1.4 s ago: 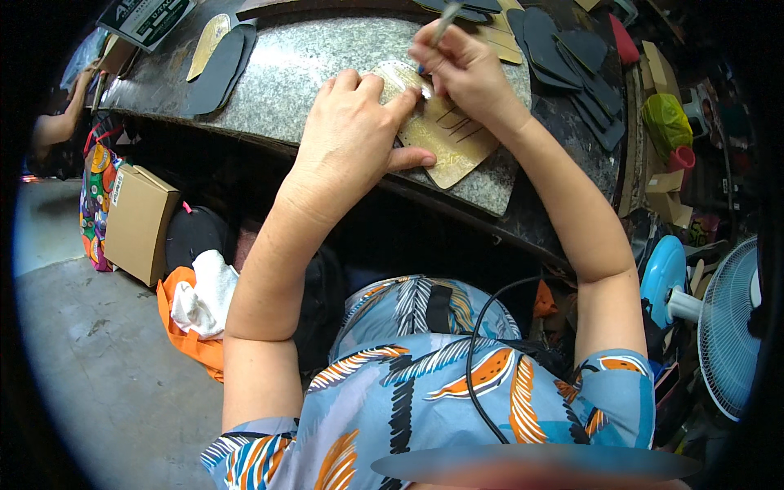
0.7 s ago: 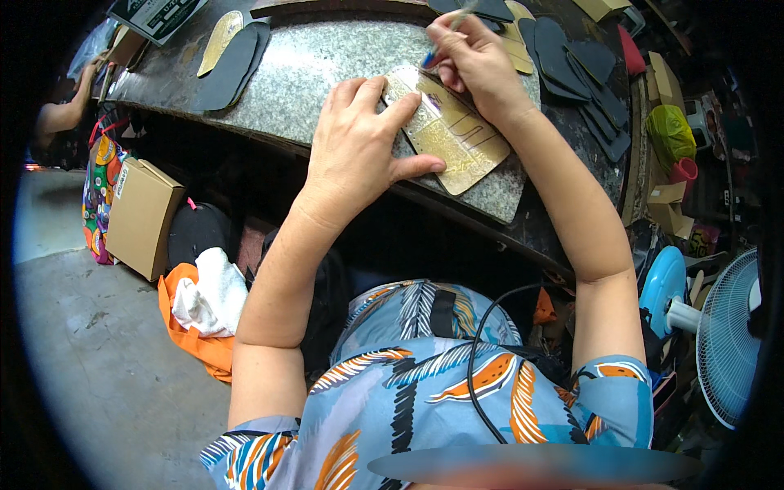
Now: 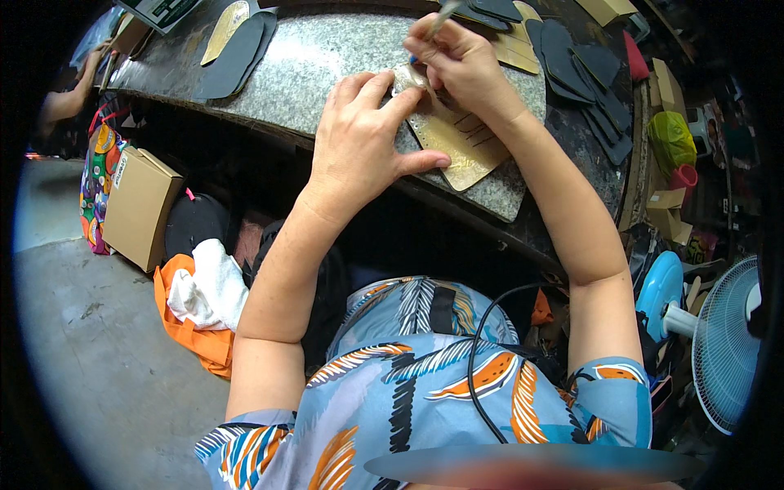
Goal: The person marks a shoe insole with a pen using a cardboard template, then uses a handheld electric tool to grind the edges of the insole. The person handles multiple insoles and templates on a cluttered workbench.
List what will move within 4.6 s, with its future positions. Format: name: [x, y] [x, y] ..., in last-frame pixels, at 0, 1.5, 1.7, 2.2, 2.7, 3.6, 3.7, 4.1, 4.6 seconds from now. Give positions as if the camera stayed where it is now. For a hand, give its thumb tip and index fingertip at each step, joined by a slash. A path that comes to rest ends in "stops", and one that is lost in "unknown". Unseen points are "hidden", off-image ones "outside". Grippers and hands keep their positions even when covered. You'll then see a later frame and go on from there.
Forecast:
blue-capped ballpoint pen: [436, 26] [422, 31] [431, 31] [436, 32] [437, 38] [460, 51] [429, 78] [454, 49] [436, 74]
tan cardboard template: [454, 137] [446, 135] [447, 132] [446, 129] [445, 132] [444, 136] [440, 142] [448, 137] [440, 144]
left hand: [440, 159]/[415, 91] [434, 158]/[364, 48] [434, 156]/[363, 47] [437, 156]/[363, 46] [441, 156]/[365, 48] [439, 157]/[379, 43] stops
right hand: [415, 38]/[408, 35] [398, 58]/[392, 50] [401, 53]/[394, 47] [406, 46]/[396, 42] [397, 65]/[392, 57] [414, 73]/[406, 66] [400, 87]/[395, 71] [409, 80]/[405, 73] [405, 93]/[401, 84]

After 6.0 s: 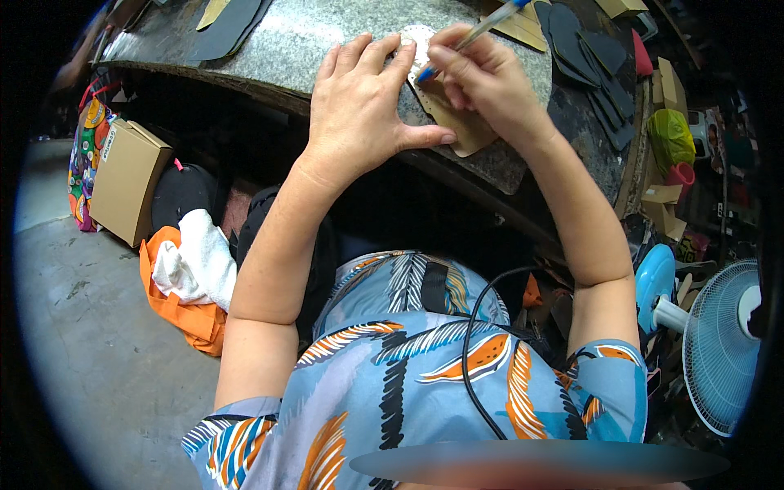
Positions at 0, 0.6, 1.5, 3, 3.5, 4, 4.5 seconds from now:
blue-capped ballpoint pen: [473, 36] [472, 35] [472, 49] [492, 12] [476, 15] [552, 10] [576, 13]
tan cardboard template: [448, 110] [449, 108] [440, 110] [452, 92] [462, 66] [503, 49] [523, 45]
dark grey insole piece: hidden hidden hidden hidden [433, 96] [464, 88] [446, 89]
left hand: [444, 138]/[412, 47] [441, 136]/[409, 44] [436, 129]/[416, 43] [436, 136]/[404, 46] [446, 139]/[392, 25] [460, 157]/[449, 70] [454, 173]/[473, 143]
right hand: [422, 61]/[418, 55] [421, 63]/[415, 59] [420, 93]/[411, 77] [473, 32]/[473, 33] [468, 49]/[481, 32] [533, 28]/[520, 21] [548, 29]/[534, 21]

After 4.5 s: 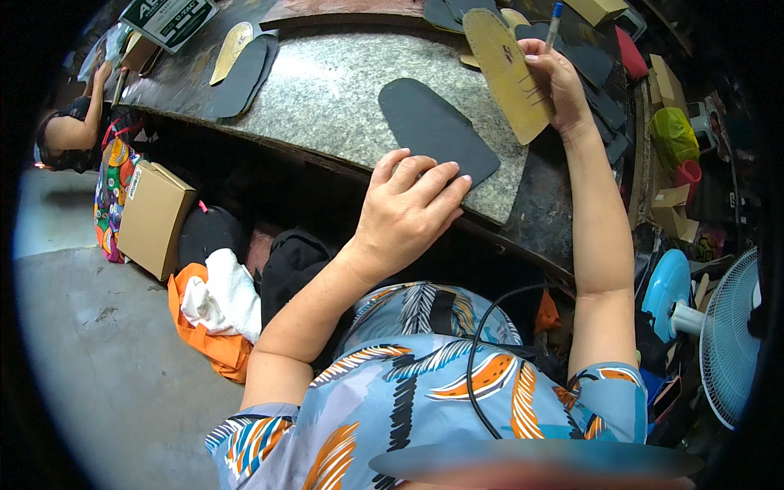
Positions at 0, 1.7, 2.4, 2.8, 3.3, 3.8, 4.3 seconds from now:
blue-capped ballpoint pen: [551, 33] [493, 48] [541, 37] [556, 36] [471, 70] [488, 65] [487, 64]
tan cardboard template: [507, 75] [477, 97] [503, 69] [518, 64] [469, 112] [479, 106] [479, 107]
dark grey insole piece: [436, 132] [442, 143] [437, 135] [439, 131] outside outside outside
dark grey insole piece: [241, 77] [241, 77] [241, 77] [241, 77] [241, 77] [253, 63] [312, 86]
left hand: [452, 209]/[464, 180] [428, 162]/[391, 85] [397, 146]/[376, 117] [412, 202]/[433, 171] outside [274, 84]/[237, 67] [289, 96]/[269, 73]
right hand: [528, 55]/[514, 49] [493, 68]/[486, 61] [524, 50]/[514, 41] [533, 49]/[522, 41] [488, 82]/[484, 71] stops

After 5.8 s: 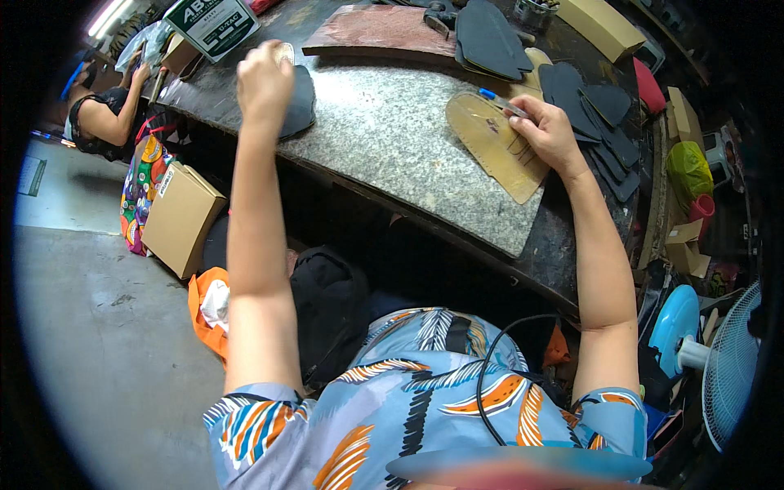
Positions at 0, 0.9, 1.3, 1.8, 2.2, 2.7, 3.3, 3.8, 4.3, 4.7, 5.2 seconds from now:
blue-capped ballpoint pen: [506, 105] [515, 81] [472, 91] [544, 108] [538, 91] [534, 93] [534, 56] [533, 29] [468, 46] [489, 77] [547, 77]
tan cardboard template: [496, 145] [522, 126] [489, 130] [475, 130] [475, 128] [471, 127] [584, 90] [581, 99] stops
tan cardboard template: [284, 54] [390, 82] [423, 153] [422, 154] [424, 155] [423, 153] [546, 87] [544, 78] stops
stack of dark grey insoles: [491, 43] [491, 43] [491, 43] [491, 43] [491, 43] [491, 43] [491, 43] [491, 43] [458, 80] [424, 113] [392, 108]
loose pile of dark insoles: [593, 118] [593, 118] [593, 118] [591, 99] [616, 108] [634, 124] stops
left hand: [286, 56]/[277, 46] [368, 82]/[372, 67] [439, 109]/[428, 77] [428, 111]/[426, 79] [428, 112]/[426, 79] [430, 103]/[423, 81] [463, 120]/[462, 100] [465, 117]/[462, 99] [420, 84]/[414, 76] [395, 128]/[387, 91] [363, 123]/[346, 88]
right hand: [511, 117]/[507, 108] [515, 100]/[508, 98] [490, 107]/[492, 103] [562, 133]/[556, 105] [550, 117]/[552, 95] [548, 105]/[554, 98] [577, 80]/[580, 65] [530, 40]/[536, 44] [461, 83]/[471, 52] [492, 108]/[499, 79] [566, 92]/[562, 79]

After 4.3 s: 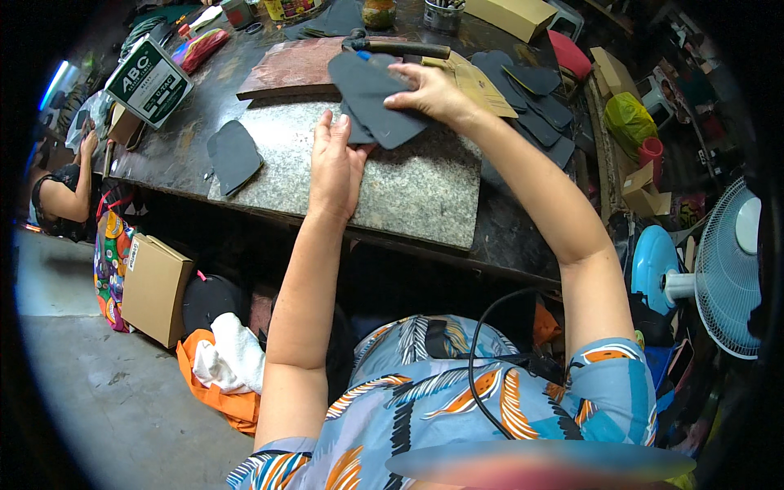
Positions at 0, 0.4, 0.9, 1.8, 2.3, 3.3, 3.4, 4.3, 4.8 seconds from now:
blue-capped ballpoint pen: [382, 65] [407, 89] [464, 73] [490, 135] [490, 135] hidden hidden hidden hidden
stack of dark grey insoles: [376, 100] [350, 140] [321, 143] [324, 139] [320, 140] [311, 141] [307, 140] [298, 153] [282, 93]
claw hammer: [390, 47] [390, 47] [390, 47] [376, 46] [466, 38] [478, 66] stops
reddish-brown cutting board: [306, 69] [306, 69] [306, 69] [306, 69] [306, 69] [306, 69] [314, 70] [364, 150] [381, 174]
thin metal punch tool: hidden hidden hidden [414, 63] [414, 63] hidden hidden [411, 112] [434, 142]
left hand: [340, 114]/[336, 107] [326, 161]/[313, 128] [298, 163]/[276, 134] [307, 162]/[298, 138] [305, 163]/[299, 139] [304, 165]/[293, 141] [300, 166]/[290, 140] [275, 171]/[270, 145] [263, 94]/[269, 81]
right hand: [380, 103]/[386, 70] [413, 118]/[415, 89] [484, 83]/[479, 71] [411, 49]/[407, 32] [475, 52]/[487, 43] [381, 33]/[387, 27] [360, 35]/[365, 26] [425, 123]/[426, 110] [445, 151]/[448, 137]

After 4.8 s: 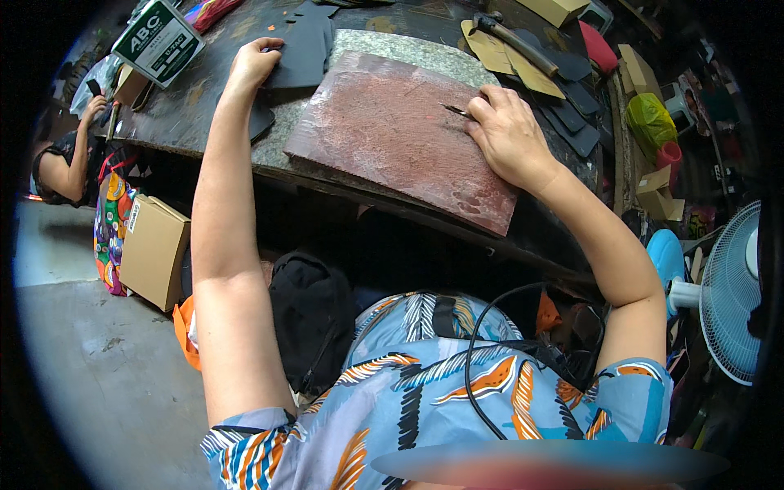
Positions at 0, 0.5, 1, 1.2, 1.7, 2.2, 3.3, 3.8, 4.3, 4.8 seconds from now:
dark grey insole piece: [261, 120] [261, 120] [261, 120] [261, 120] [223, 94] [383, 109] [418, 92] [424, 96] stops
claw hammer: [514, 43] [514, 43] [514, 43] [514, 43] [513, 38] [500, 54] [508, 104] stops
reddish-brown cutting board: [404, 137] [386, 142] [393, 141] [419, 148] stops
thin metal punch tool: [459, 111] [359, 101] [255, 107] [226, 117] [175, 147] [316, 48] [376, 20] [339, 37] [383, 54] [390, 57]
left hand: [279, 53]/[286, 40] [432, 134]/[450, 101] [270, 123]/[253, 135] [256, 127]/[220, 143] [197, 130]/[183, 146] [345, 80]/[324, 71] [374, 36]/[394, 41] [349, 36]/[356, 36] [398, 52]/[393, 45] [400, 56]/[398, 54]
right hand: [469, 123]/[473, 109] [461, 127]/[467, 115] [440, 137]/[434, 111] [466, 69]/[461, 55] [514, 45]/[525, 35] [512, 79]/[510, 81] [519, 134]/[526, 114] [518, 136]/[525, 114] [517, 123]/[521, 102] [513, 120]/[520, 100]

